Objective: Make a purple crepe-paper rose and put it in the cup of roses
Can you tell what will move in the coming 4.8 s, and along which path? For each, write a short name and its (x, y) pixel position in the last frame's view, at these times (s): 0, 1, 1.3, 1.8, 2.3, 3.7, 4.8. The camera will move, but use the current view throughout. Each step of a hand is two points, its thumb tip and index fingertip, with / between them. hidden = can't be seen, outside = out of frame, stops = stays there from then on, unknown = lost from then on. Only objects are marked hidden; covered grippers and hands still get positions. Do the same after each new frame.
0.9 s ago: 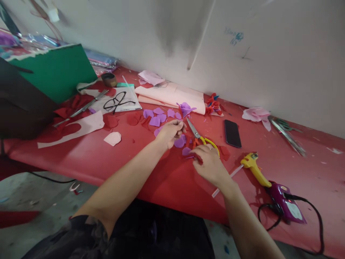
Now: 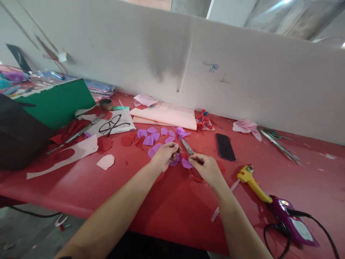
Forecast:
purple crepe-paper rose on a stem: (182, 133) (182, 134) (181, 135) (186, 137) (193, 143) (196, 145) (194, 143)
purple crepe-paper petal: (187, 163) (191, 177) stops
left hand: (182, 145)/(179, 149) (189, 157)/(184, 153) (190, 159)/(186, 155) (185, 152)/(189, 158) (184, 159)/(188, 164) (184, 161)/(189, 164) (191, 156)/(196, 161)
right hand: (190, 160)/(187, 160) (201, 152)/(202, 140) (194, 162)/(188, 164) (201, 152)/(201, 150) (196, 154)/(195, 153) (193, 153)/(193, 152) (194, 156)/(195, 154)

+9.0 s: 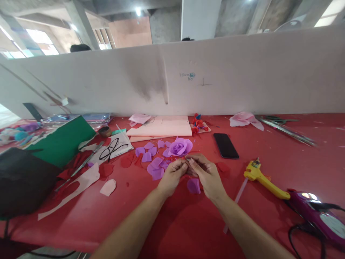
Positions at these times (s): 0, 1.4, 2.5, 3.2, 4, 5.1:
purple crepe-paper rose on a stem: (180, 147) (188, 149) (168, 145) (153, 164) (139, 168) (145, 156)
left hand: (189, 165)/(190, 169) (193, 166)/(196, 171) (166, 162)/(169, 161) (155, 178)/(157, 175) (152, 182)/(157, 177) (157, 170)/(161, 168)
right hand: (190, 162)/(187, 159) (188, 164)/(188, 163) (193, 161)/(190, 164) (191, 218)/(186, 210) (191, 219)/(187, 212) (176, 160)/(176, 167)

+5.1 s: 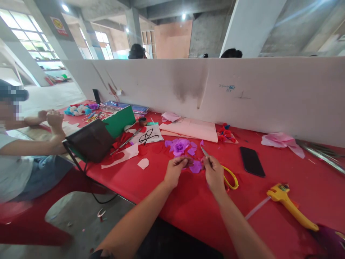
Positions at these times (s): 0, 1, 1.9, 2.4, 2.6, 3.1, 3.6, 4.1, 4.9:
purple crepe-paper rose on a stem: (180, 147) (197, 142) (201, 143) (208, 144) (214, 145) (213, 143) (206, 144) (183, 128) (174, 124)
left hand: (188, 160)/(190, 160) (197, 154)/(199, 160) (196, 153)/(196, 159) (199, 161)/(202, 166) (196, 166)/(202, 169) (199, 156)/(202, 161) (202, 158)/(199, 160) (179, 144)/(180, 143) (174, 139)/(174, 137)
right hand: (204, 157)/(201, 163) (199, 156)/(200, 156) (195, 156)/(195, 155) (202, 155)/(202, 155) (205, 155)/(205, 156) (206, 154)/(206, 156) (200, 156)/(199, 155) (198, 157)/(198, 157) (175, 145)/(178, 137)

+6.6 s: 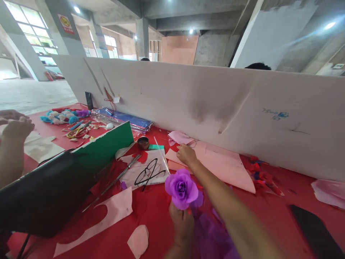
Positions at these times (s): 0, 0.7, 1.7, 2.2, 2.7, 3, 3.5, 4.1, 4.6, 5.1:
purple crepe-paper rose on a stem: (182, 189) (178, 173) (187, 170) (182, 168) (178, 168) (175, 168) (176, 168) (181, 167) (183, 175) (197, 188)
red crepe-paper petal: hidden (184, 144) hidden hidden (187, 172) stops
left hand: (187, 195)/(189, 196) (185, 190)/(189, 194) (189, 194)/(194, 197) (186, 192)/(190, 194) (184, 191)/(187, 193) (184, 190)/(185, 191) (185, 189)/(185, 190) (188, 190)/(186, 188) (188, 205)/(187, 201) (205, 219)/(200, 213)
right hand: (179, 153)/(177, 152) (190, 146)/(190, 147) (195, 163)/(196, 162) (193, 164)/(192, 166) (209, 189)/(208, 193) (196, 177)/(194, 172) (193, 174)/(192, 176) (237, 192)/(230, 193) outside outside

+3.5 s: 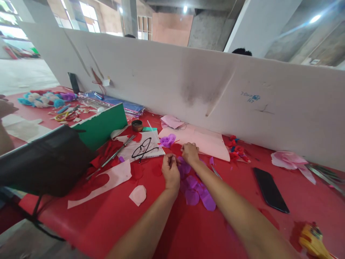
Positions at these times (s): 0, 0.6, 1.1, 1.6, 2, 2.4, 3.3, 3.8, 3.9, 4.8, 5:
purple crepe-paper rose on a stem: (168, 141) (172, 139) (174, 143) (184, 153) (214, 158) (218, 163) (188, 144) (186, 144) (185, 144) (218, 164) (217, 163)
purple crepe-paper petal: (236, 232) (236, 232) (236, 232) (241, 237) (228, 184) (229, 186) (208, 198) stops
purple crepe-paper petal: hidden (203, 163) (203, 163) (203, 163) (203, 163) (203, 163) (203, 163) (203, 163) (198, 163) (218, 175) (216, 176)
left hand: (175, 157)/(175, 158) (177, 157)/(176, 156) (177, 165)/(176, 163) (190, 174)/(186, 171) (219, 184)/(215, 179) (224, 187)/(219, 182) (196, 165)/(191, 161) (193, 164)/(190, 160) (193, 164)/(190, 160) (225, 189)/(220, 184) (223, 188)/(219, 183)
right hand: (183, 150)/(181, 151) (214, 155)/(210, 158) (263, 191)/(257, 195) (243, 230)/(241, 229) (234, 187)/(230, 182) (238, 191)/(235, 186) (215, 196)/(209, 193) (208, 171)/(204, 168) (199, 167)/(196, 161) (226, 185)/(227, 180) (225, 185)/(225, 181)

